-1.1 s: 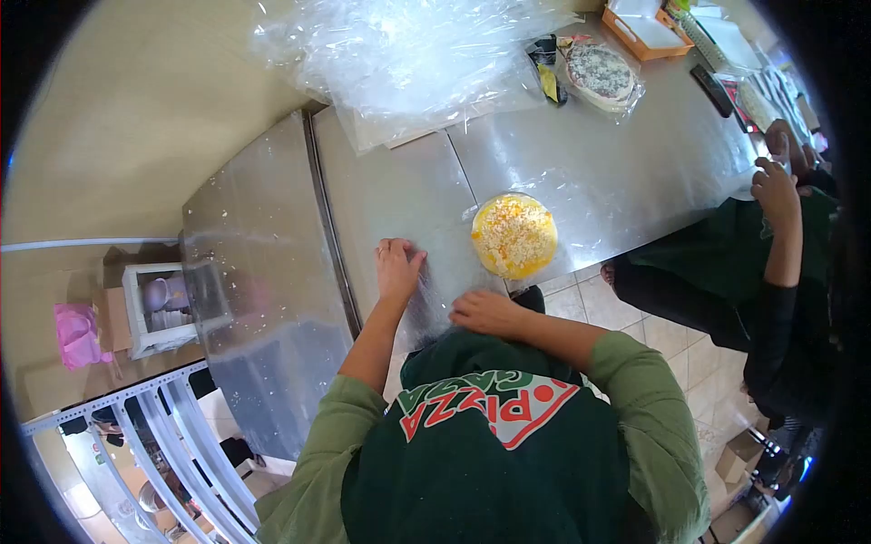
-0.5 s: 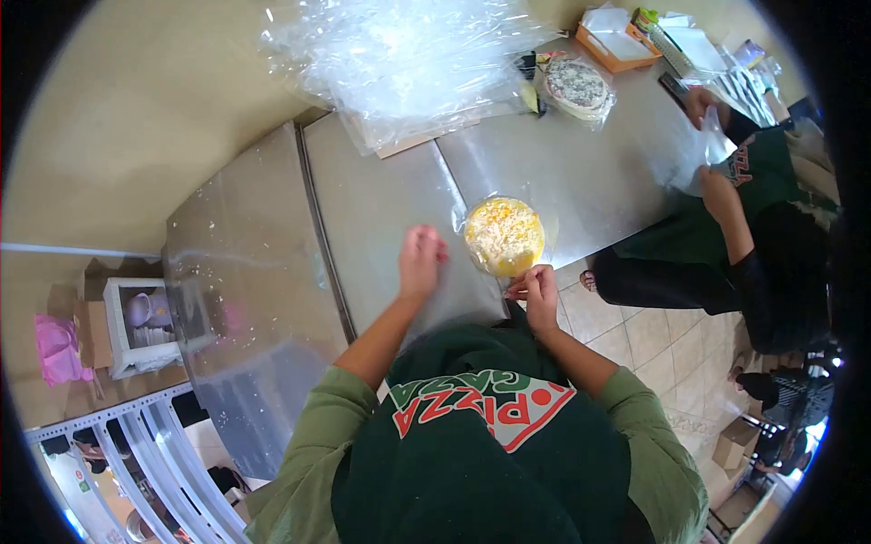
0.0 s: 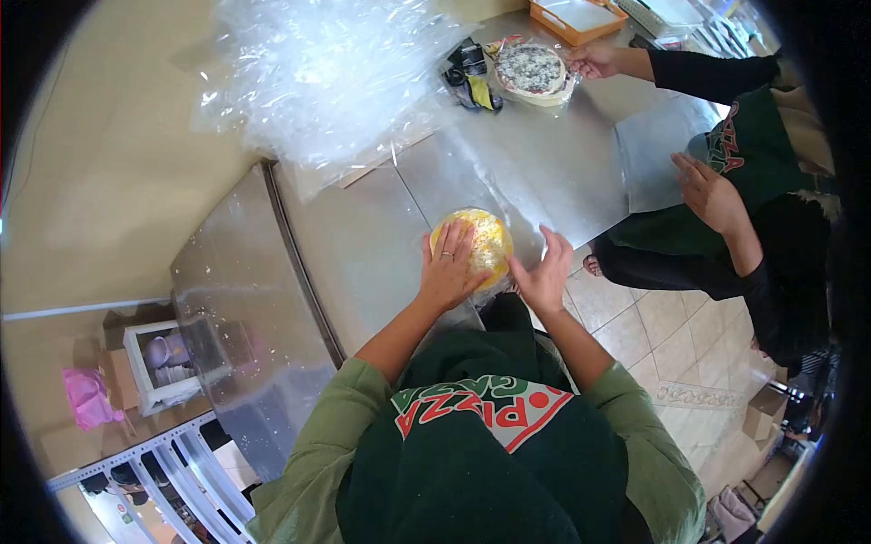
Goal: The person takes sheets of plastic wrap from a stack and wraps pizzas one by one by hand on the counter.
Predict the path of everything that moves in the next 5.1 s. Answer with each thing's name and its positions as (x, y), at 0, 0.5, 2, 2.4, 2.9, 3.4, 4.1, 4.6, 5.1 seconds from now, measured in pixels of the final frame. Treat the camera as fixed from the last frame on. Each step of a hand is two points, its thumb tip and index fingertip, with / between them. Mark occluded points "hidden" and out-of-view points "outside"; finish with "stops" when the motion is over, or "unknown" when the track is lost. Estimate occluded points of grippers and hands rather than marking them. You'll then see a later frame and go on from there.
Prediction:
yellow cheese pizza: (471, 250) (502, 224) (502, 224) (502, 224) (502, 224) (505, 212) (477, 229) (495, 215) (575, 182)
clear plastic wrap sheet: (479, 242) (503, 241) (512, 225) (506, 226) (510, 221) (496, 222) (483, 231) (497, 223) (581, 173)
left hand: (485, 271)/(471, 231) (532, 219)/(532, 190) (549, 216)/(531, 162) (520, 176)/(517, 149) (536, 203)/(513, 147) (478, 176)/(462, 142) (421, 236)/(408, 224) (436, 241)/(441, 243) (404, 347)/(408, 344)
right hand: (524, 252)/(548, 227) (567, 209)/(570, 194) (568, 200)/(568, 195) (571, 193)/(572, 191) (573, 199)/(572, 197) (529, 221)/(522, 206) (513, 219)/(518, 204) (518, 200)/(521, 188) (590, 153)/(601, 117)

